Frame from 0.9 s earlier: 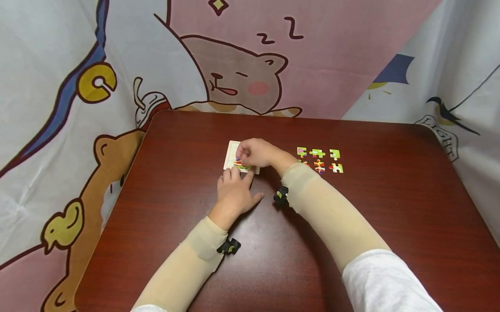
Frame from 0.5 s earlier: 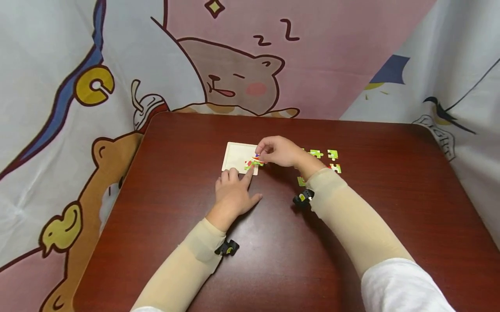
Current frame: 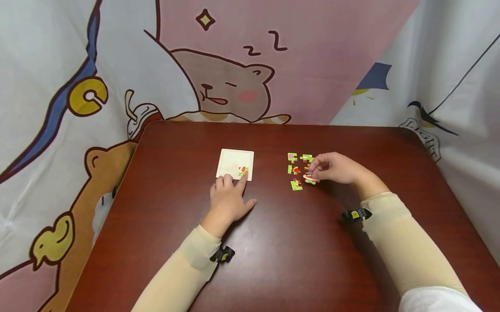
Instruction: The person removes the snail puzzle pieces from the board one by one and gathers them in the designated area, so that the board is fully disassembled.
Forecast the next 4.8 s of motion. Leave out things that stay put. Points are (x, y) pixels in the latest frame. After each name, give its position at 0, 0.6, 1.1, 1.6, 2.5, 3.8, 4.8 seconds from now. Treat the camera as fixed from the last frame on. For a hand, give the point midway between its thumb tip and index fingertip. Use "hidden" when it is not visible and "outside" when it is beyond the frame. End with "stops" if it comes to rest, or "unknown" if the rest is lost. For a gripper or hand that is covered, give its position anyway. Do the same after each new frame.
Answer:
green and orange corner puzzle piece: (243, 171) (243, 171) (243, 171) (243, 171) (244, 169) (251, 172) (332, 183)
left hand: (257, 186) (255, 187) (248, 185) (232, 184) stops
right hand: (316, 175) (319, 181) (320, 182) (318, 182) (250, 171) (257, 165) (335, 179)

